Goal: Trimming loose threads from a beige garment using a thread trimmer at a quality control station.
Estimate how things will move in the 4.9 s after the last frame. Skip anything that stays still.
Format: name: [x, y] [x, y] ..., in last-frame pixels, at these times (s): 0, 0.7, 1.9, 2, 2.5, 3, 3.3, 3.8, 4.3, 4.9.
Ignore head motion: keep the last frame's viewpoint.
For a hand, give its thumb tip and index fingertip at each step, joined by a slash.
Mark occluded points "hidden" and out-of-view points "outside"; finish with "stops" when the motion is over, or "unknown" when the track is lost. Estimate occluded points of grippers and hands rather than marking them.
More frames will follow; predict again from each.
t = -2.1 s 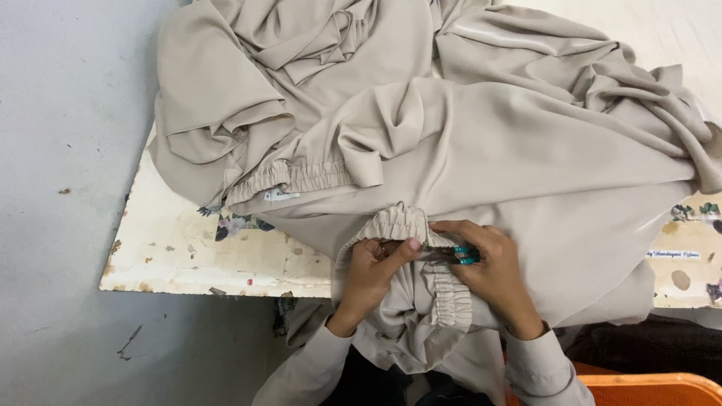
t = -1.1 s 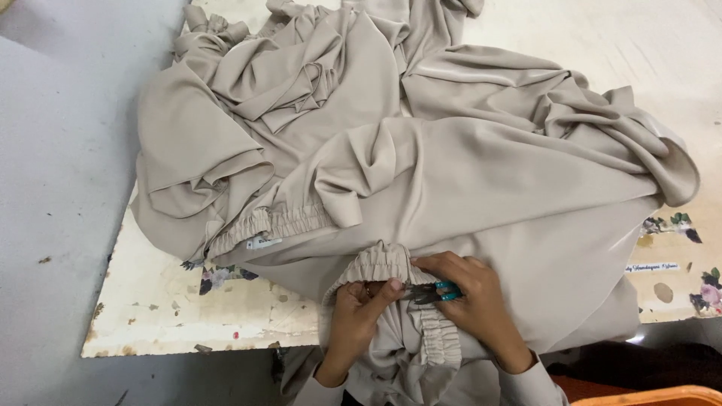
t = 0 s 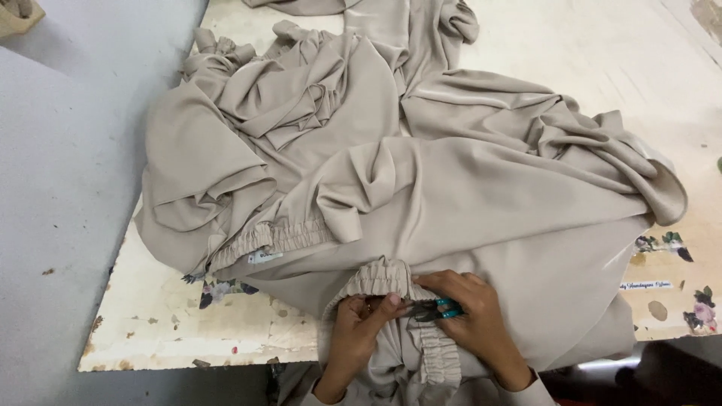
teal-handled thread snips: [437, 308] [473, 243] [443, 203] [443, 203] [444, 204] [430, 219] [425, 220] [419, 224] [425, 237] [430, 245]
beige garment with elastic waistband: [400, 338] [407, 320] [407, 281] [407, 282] [406, 281] [404, 279] [403, 281] [399, 288] [397, 300] [397, 303]
left hand: [398, 294]/[410, 306] [398, 238]/[386, 202] [388, 226]/[379, 214] [390, 228]/[380, 210] [402, 246]/[387, 202] [398, 236]/[380, 196] [399, 237]/[382, 196] [398, 242]/[379, 198] [391, 250]/[378, 201] [388, 252]/[376, 202]
right hand: [441, 313]/[417, 282] [443, 234]/[438, 236] [418, 201]/[416, 204] [418, 201]/[415, 202] [418, 200]/[416, 197] [411, 228]/[416, 209] [408, 227]/[414, 215] [400, 227]/[405, 219] [408, 240]/[401, 228] [424, 251]/[425, 234]

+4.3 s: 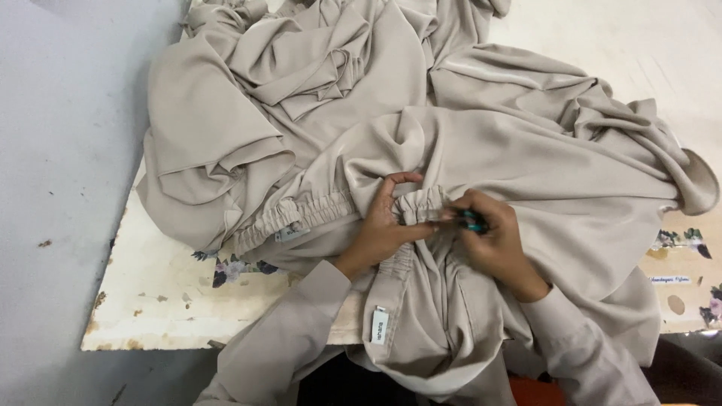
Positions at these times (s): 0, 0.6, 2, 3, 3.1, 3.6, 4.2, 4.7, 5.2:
teal-handled thread snips: [469, 220] [476, 229] [471, 233] [500, 258] [502, 269] [488, 304] [477, 247] [474, 246] [482, 247]
beige garment with elastic waistband: [435, 284] [437, 287] [443, 291] [443, 301] stops
left hand: [431, 232]/[416, 179] [430, 234]/[416, 180] [437, 240]/[426, 185] [442, 245]/[438, 196] [436, 242]/[434, 194] [436, 238]/[438, 194] [436, 250]/[435, 199] stops
right hand: [449, 222]/[444, 210] [469, 235]/[472, 217] [463, 233]/[462, 222] [472, 261]/[473, 256] [474, 277]/[477, 271] [487, 304]/[456, 300] [486, 246]/[481, 238] [481, 244]/[475, 236] [464, 255]/[475, 224]

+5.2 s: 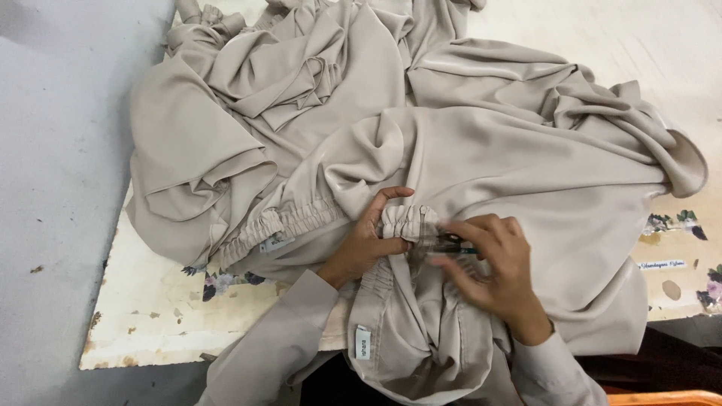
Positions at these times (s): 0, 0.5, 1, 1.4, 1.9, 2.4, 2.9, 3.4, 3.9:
teal-handled thread snips: [452, 246] [461, 239] [449, 243] [437, 237] [449, 234] [472, 264] [462, 247] [463, 243] [478, 222]
left hand: [410, 247]/[411, 196] [410, 247]/[407, 193] [411, 246]/[408, 195] [407, 251]/[410, 201] [409, 247]/[413, 201] [409, 244]/[411, 204] [405, 243]/[410, 202] [413, 240]/[417, 190] [403, 230]/[413, 223]
right hand: [435, 255]/[443, 223] [440, 246]/[448, 222] [437, 245]/[437, 232] [431, 236]/[432, 229] [432, 233]/[436, 222] [441, 256]/[443, 240] [445, 253]/[453, 239] [443, 248]/[445, 223] [458, 217]/[457, 213]

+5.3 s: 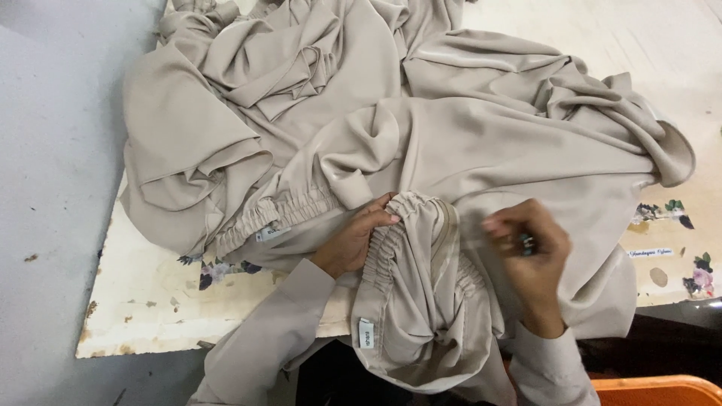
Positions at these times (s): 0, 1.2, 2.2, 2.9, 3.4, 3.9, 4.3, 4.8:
teal-handled thread snips: [526, 241] [477, 220] [543, 210] [516, 246] [486, 241] [639, 221] [453, 243] [484, 225]
beige garment with elastic waistband: [423, 289] [421, 302] [466, 282] [449, 276] [440, 281] [441, 278] [435, 285] [437, 289]
left hand: [396, 217]/[406, 206] [404, 227]/[438, 199] [442, 263]/[438, 250] [430, 250]/[415, 213] [431, 265]/[426, 219] [416, 246]/[425, 201] [415, 252]/[423, 211] [425, 256]/[430, 215]
right hand: [483, 216]/[487, 222] [445, 225]/[467, 211] [517, 194]/[522, 188] [477, 234]/[492, 214] [449, 222]/[445, 227] [645, 185]/[647, 169] [421, 228]/[418, 229] [475, 219]/[470, 209]

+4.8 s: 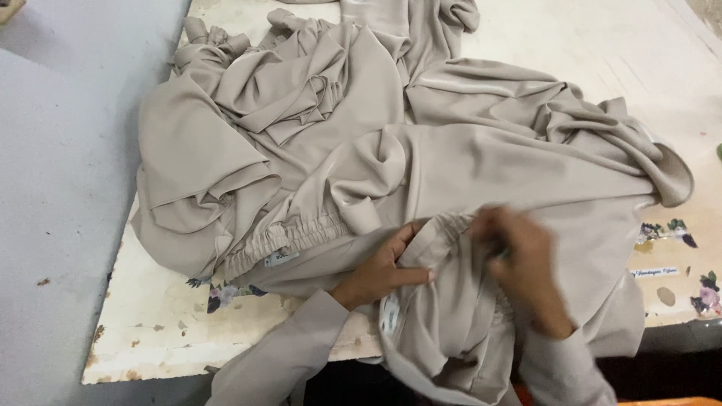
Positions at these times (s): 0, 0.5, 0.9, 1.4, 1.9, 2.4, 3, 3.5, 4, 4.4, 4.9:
teal-handled thread snips: [494, 245] [463, 226] [504, 187] [447, 229] [464, 205] [430, 222] [434, 221] [437, 247] [453, 279] [487, 254] [485, 250]
beige garment with elastic waistband: [449, 309] [483, 329] [413, 278] [409, 301] [417, 279] [417, 288] [418, 296] [419, 297] [426, 300] [425, 300] [423, 289]
left hand: [437, 276]/[440, 235] [464, 341]/[476, 283] [326, 204]/[336, 201] [407, 282]/[414, 219] [415, 224]/[393, 218] [412, 234]/[396, 228] [420, 239]/[403, 234] [421, 251]/[407, 233] [404, 250]/[403, 258] [423, 243]/[407, 233] [398, 206]/[398, 217]
right hand: [484, 239]/[480, 229] [487, 215]/[469, 193] [522, 185]/[509, 161] [409, 245]/[391, 196] [435, 211]/[442, 199] [423, 225]/[421, 214] [429, 221]/[425, 212] [417, 247]/[414, 230] [456, 241]/[458, 255] [475, 242]/[468, 234] [453, 233]/[454, 222]

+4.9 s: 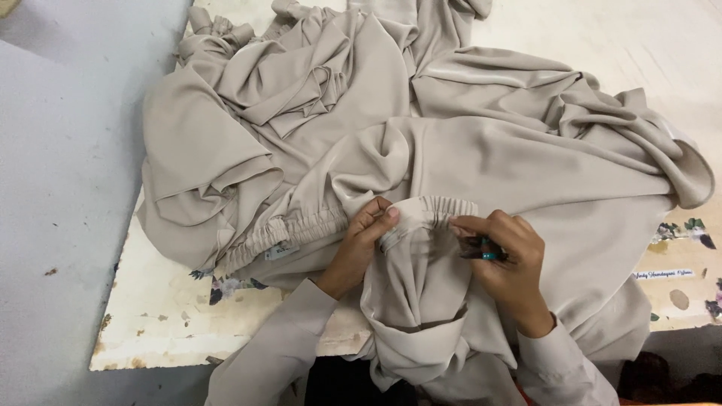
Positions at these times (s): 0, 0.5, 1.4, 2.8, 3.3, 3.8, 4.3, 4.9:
teal-handled thread snips: [485, 253] [495, 267] [472, 252] [459, 252] [465, 240] [473, 267] [478, 273] [486, 299]
left hand: [397, 206]/[398, 216] [410, 226]/[405, 215] [401, 222]/[409, 211] [427, 251]/[429, 237] [430, 258]/[431, 234] [435, 248]/[435, 236] [428, 252]/[430, 243] [415, 238]/[416, 190]
right hand: [452, 234]/[453, 223] [457, 273]/[462, 261] [443, 257]/[462, 232] [453, 253]/[456, 242] [455, 245]/[452, 228] [440, 260]/[449, 232] [446, 259]/[441, 244] [473, 302]/[454, 291]

